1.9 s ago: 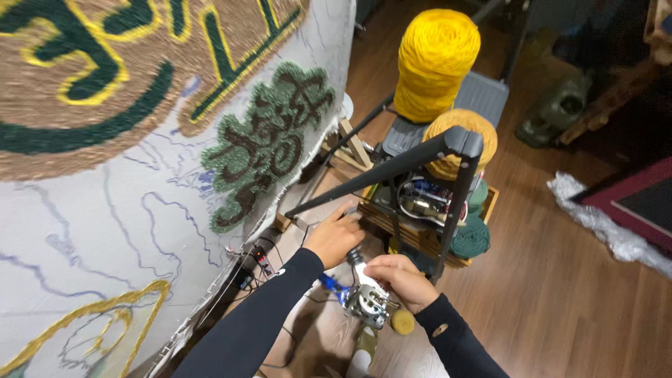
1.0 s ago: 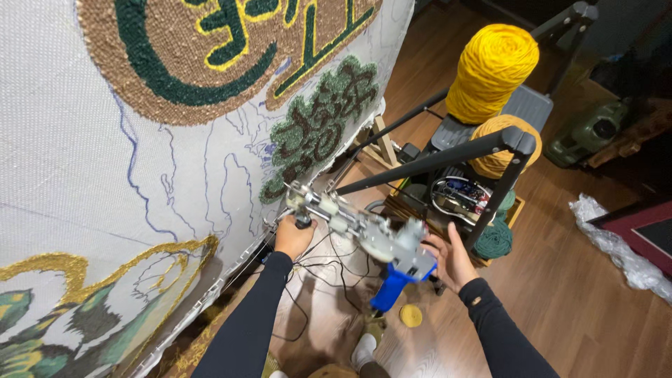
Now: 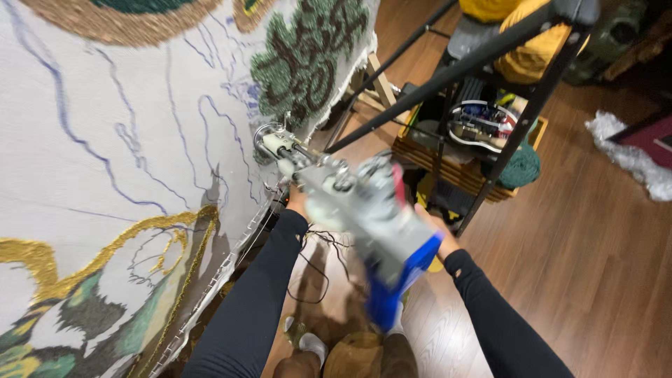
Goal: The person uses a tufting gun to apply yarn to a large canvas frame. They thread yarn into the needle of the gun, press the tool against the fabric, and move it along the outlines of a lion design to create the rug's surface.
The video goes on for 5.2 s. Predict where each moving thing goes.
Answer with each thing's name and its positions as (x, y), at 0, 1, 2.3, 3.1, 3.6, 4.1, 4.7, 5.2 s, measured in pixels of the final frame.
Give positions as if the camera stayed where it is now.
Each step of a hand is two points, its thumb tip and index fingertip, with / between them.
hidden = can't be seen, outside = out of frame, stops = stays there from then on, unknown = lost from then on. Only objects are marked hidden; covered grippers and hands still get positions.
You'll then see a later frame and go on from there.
tufting gun with blue handle: (352, 205) (274, 259) (197, 301) (210, 299) (243, 285) (289, 277) (316, 264) (327, 241)
strand of yellow yarn: hidden (385, 247) (328, 49) (331, 231) (355, 243) (365, 247) (347, 228) (398, 225)
left hand: (316, 182)/(313, 183) (312, 234)/(304, 246) (252, 188)/(270, 179) (265, 180)/(279, 190) (291, 206)/(289, 221) (314, 234)/(315, 238) (338, 231)/(340, 221) (358, 198)/(368, 196)
right hand: (421, 211)/(407, 222) (364, 261)/(364, 261) (357, 16)/(366, 40) (341, 244)/(344, 246) (392, 292)/(399, 294) (359, 247)/(361, 248) (358, 222)/(358, 224) (429, 235)/(434, 236)

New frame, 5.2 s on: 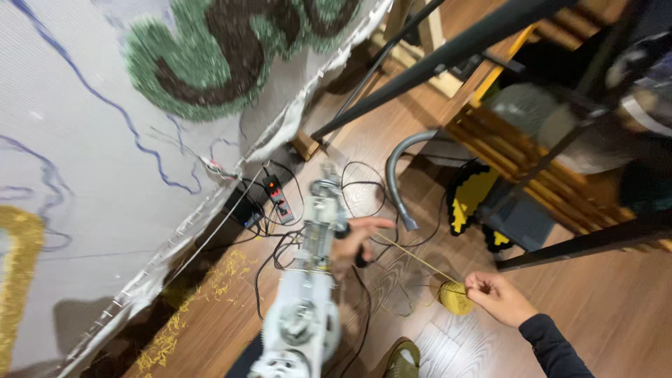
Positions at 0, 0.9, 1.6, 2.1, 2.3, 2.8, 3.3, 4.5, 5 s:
tufting gun with blue handle: (304, 294) outside hidden hidden hidden hidden hidden outside outside
strand of yellow yarn: (420, 259) hidden (305, 251) outside hidden (297, 278) hidden hidden hidden
left hand: (367, 229)/(385, 227) (214, 178)/(214, 256) unknown
right hand: (468, 293)/(475, 295) (348, 283)/(347, 221) (482, 239)/(480, 223) unknown

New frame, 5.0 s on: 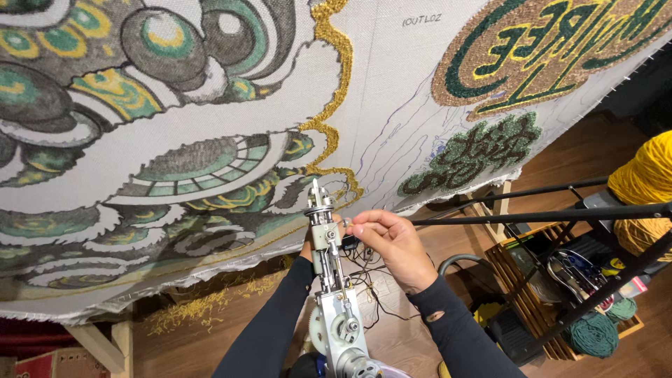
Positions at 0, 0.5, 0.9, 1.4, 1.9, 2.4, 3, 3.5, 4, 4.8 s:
tufting gun with blue handle: (337, 299) (337, 300) (338, 302) (341, 298) (332, 298) (324, 287) (360, 248) (362, 262) (357, 255) (360, 276)
strand of yellow yarn: (348, 225) (345, 232) (342, 234) (343, 225) (350, 212) (359, 211) (379, 184) (377, 220) (365, 226) (380, 218)
wire needle threader with yarn tassel: hidden hidden hidden hidden hidden hidden hidden (396, 206) (389, 203) (391, 158)
left hand: (345, 225)/(334, 235) (346, 227)/(334, 234) (347, 229)/(332, 239) (346, 232)/(348, 227) (346, 221)/(354, 222) (363, 220)/(370, 210) (392, 180)/(394, 177) (389, 211)/(389, 211) (383, 219)/(383, 219) (395, 212)/(395, 216)
right hand: (359, 229)/(354, 222) (357, 235)/(352, 221) (353, 234)/(349, 220) (350, 233)/(347, 217) (364, 200)/(360, 200) (374, 202)/(372, 208) (431, 173)/(427, 179) (402, 199)/(399, 200) (391, 196)/(392, 197) (396, 154)/(393, 151)

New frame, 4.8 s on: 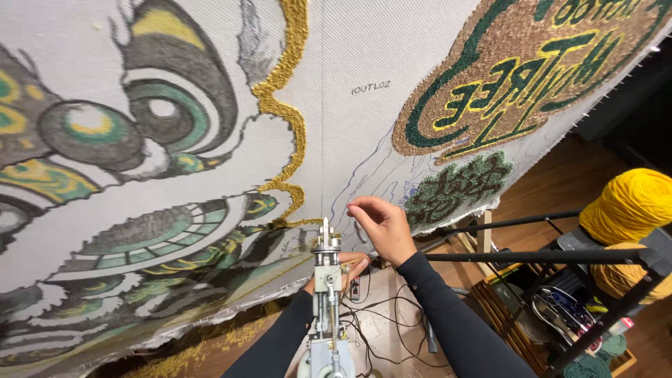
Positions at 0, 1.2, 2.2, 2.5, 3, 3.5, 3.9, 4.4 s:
tufting gun with blue handle: (329, 336) (308, 341) (310, 342) (310, 343) (300, 349) (295, 352) (288, 348) (285, 346)
strand of yellow yarn: (349, 269) (329, 261) hidden hidden hidden hidden (254, 248) (265, 258)
wire needle threader with yarn tassel: (350, 213) (287, 246) (266, 246) (262, 248) (250, 245) (235, 262) (248, 261) (255, 251)
left hand: (364, 263)/(365, 265) (317, 255)/(319, 261) (313, 258)/(324, 264) (311, 257)/(319, 264) (310, 260)/(323, 264) (318, 273)/(328, 270) (313, 274)/(322, 273) (307, 269)/(315, 266)
right hand: (355, 210)/(352, 206) (293, 250)/(289, 240) (273, 249)/(267, 239) (269, 249)/(265, 241) (271, 255)/(256, 240) (239, 275)/(240, 264) (270, 235)/(269, 226) (283, 253)/(279, 243)

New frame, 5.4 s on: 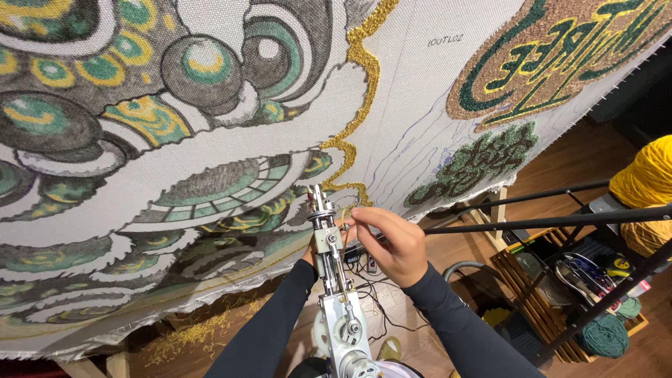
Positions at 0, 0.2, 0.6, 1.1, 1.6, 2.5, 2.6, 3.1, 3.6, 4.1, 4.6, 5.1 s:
tufting gun with blue handle: (339, 298) (340, 299) (344, 299) (347, 302) (356, 310) (340, 300) (343, 297) (366, 285) (376, 268) (387, 263) (387, 264) (368, 268)
strand of yellow yarn: (348, 217) (344, 211) (334, 196) (333, 205) (356, 219) (381, 216) (390, 226) (388, 222) (433, 181) (387, 224) (356, 190) (398, 184)
wire needle threader with yarn tassel: (311, 197) (312, 199) (312, 204) (315, 209) (339, 199) (429, 221) (417, 225) (384, 252) (439, 224) (439, 161) (416, 179) (416, 179)
left hand: (348, 234)/(353, 228) (345, 228)/(353, 229) (358, 232)/(353, 237) (348, 223)/(354, 224) (367, 231)/(373, 236) (365, 231)/(367, 229) (368, 229)/(370, 226) (389, 216)/(388, 217) (390, 204)/(387, 205) (389, 198)/(389, 207) (386, 200)/(373, 208) (337, 217)/(334, 213)
right hand: (360, 226)/(358, 212) (356, 220)/(354, 206) (343, 203)/(342, 191) (335, 202)/(334, 194) (344, 186)/(330, 192) (434, 224)/(435, 224) (425, 224)/(422, 221) (399, 222)/(394, 221) (478, 169)/(473, 169) (455, 142)/(457, 141) (439, 145)/(445, 144) (428, 180)/(417, 190)

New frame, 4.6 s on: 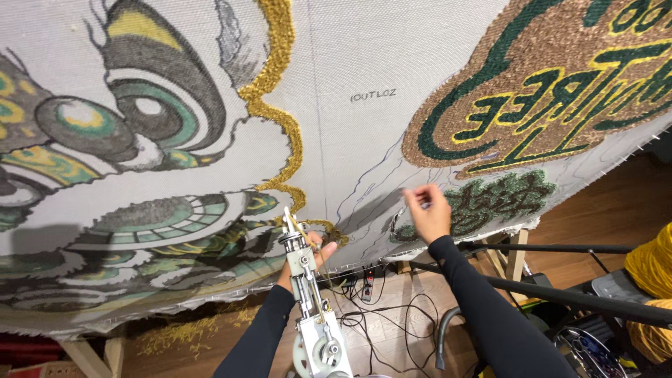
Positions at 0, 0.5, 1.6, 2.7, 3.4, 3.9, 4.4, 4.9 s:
tufting gun with blue handle: (317, 320) (316, 313) (372, 312) (371, 297) (360, 245) (365, 267) (363, 295) (349, 305)
strand of yellow yarn: (302, 231) (329, 239) (350, 217) (401, 260) (256, 223) (274, 224) (276, 228) (274, 231)
left hand: (333, 247)/(319, 254) (293, 252)/(293, 247) (317, 250)/(307, 250) (309, 253)/(302, 257) (301, 256)/(296, 249) (310, 265)/(307, 260) (307, 271)/(304, 267) (308, 273)/(311, 271)
right hand: (404, 194)/(413, 194) (361, 240)/(353, 248) (366, 240)/(362, 243) (422, 255)/(414, 250) (405, 299)/(405, 282) (399, 329)/(401, 304) (382, 366)/(388, 338) outside/(362, 364)

